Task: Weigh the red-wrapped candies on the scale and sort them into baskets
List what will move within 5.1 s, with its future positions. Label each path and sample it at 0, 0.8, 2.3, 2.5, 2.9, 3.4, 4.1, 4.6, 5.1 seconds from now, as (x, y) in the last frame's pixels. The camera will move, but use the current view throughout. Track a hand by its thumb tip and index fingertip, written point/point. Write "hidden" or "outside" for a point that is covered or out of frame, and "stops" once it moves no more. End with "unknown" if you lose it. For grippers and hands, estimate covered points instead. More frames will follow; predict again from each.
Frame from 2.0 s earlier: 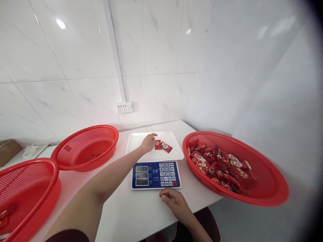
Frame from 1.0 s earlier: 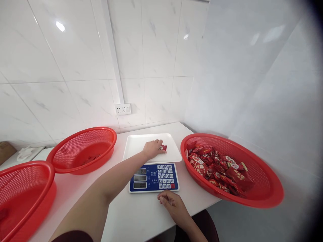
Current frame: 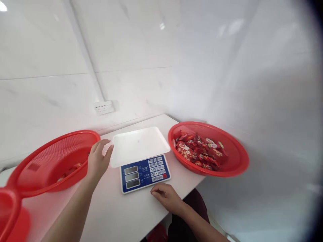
left hand: (111, 146)/(110, 142) (120, 148)/(121, 147) (105, 147)/(108, 147) (102, 146)/(105, 146) (100, 146)/(103, 145) (167, 203)/(172, 194) (163, 214)/(165, 198) (162, 213)/(165, 197) (159, 210)/(164, 195)
right hand: (154, 192)/(152, 197) (198, 166)/(195, 148) (148, 133)/(148, 131) (147, 133)/(146, 129) (150, 152)/(148, 143) (164, 191)/(160, 190) (164, 194)/(159, 192) (164, 194)/(159, 192) (163, 191)/(159, 190)

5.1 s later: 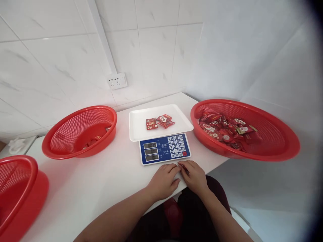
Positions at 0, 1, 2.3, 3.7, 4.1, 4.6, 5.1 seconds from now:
small red and white candy: hidden hidden hidden (158, 111) (150, 113) stops
pair of red candy packets: hidden hidden hidden (171, 110) (180, 111) (234, 133) (229, 141)
left hand: (179, 181)/(184, 169) (175, 175)/(180, 171) (177, 176)/(179, 172) (175, 179)/(180, 174) stops

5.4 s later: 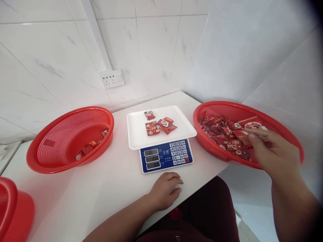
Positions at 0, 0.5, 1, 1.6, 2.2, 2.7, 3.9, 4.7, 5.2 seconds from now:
square red patterned candy packet: (152, 128) (152, 128) (152, 128) (152, 128) hidden hidden (148, 127) (158, 124) (164, 122)
red candy packet with white label: (250, 128) (182, 178) (179, 178) (179, 177) (180, 181) (180, 181) stops
left hand: (179, 190)/(185, 184) (183, 185)/(180, 177) (180, 180)/(181, 180) (162, 126)/(160, 119) (173, 125)/(168, 121) (159, 128)/(159, 125) (152, 128)/(150, 114) (171, 126)/(162, 115) (166, 130)/(164, 114)
right hand: (247, 136)/(243, 130) (183, 181)/(178, 172) (180, 181)/(174, 171) (182, 180)/(178, 179) (184, 184)/(178, 182) (183, 185)/(178, 182) stops

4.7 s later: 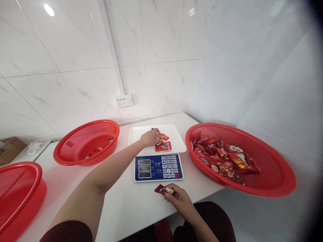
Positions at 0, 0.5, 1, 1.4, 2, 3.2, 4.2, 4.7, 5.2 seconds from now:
handful of red-wrapped candies: (161, 140) (162, 140) (162, 142) (159, 143) (158, 141) (163, 141) (167, 139) (84, 136) hidden
left hand: (164, 141)/(159, 130) (160, 144)/(160, 130) (165, 143)/(161, 131) (159, 144)/(158, 139) (155, 141)/(156, 134) (167, 150)/(166, 139) (164, 144)/(168, 136) (98, 138)/(97, 130) unknown

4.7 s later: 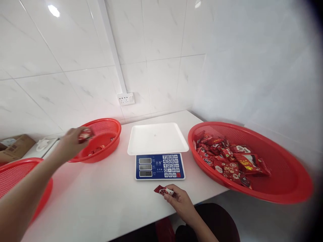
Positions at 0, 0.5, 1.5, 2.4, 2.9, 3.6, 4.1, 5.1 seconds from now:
red candy packet with white label: (163, 191) (163, 190) (163, 133) (149, 128) stops
right hand: (164, 193)/(162, 193) (163, 194)/(161, 193) (161, 147)/(167, 132) (204, 158)/(208, 145) (204, 153)/(208, 146) (210, 159)/(209, 144) (214, 159)/(208, 149) (171, 122)/(169, 122)

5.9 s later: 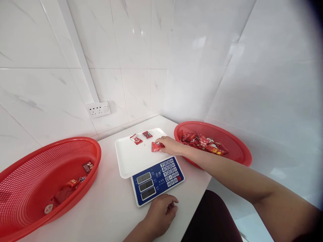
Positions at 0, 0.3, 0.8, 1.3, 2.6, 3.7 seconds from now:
bright red candy packet: (157, 146) (154, 142) (155, 153) stops
bright red candy packet: hidden hidden hidden hidden (163, 135) (160, 145)
right hand: (160, 150)/(154, 143) (156, 147)/(152, 139) (188, 139)/(185, 136) unknown

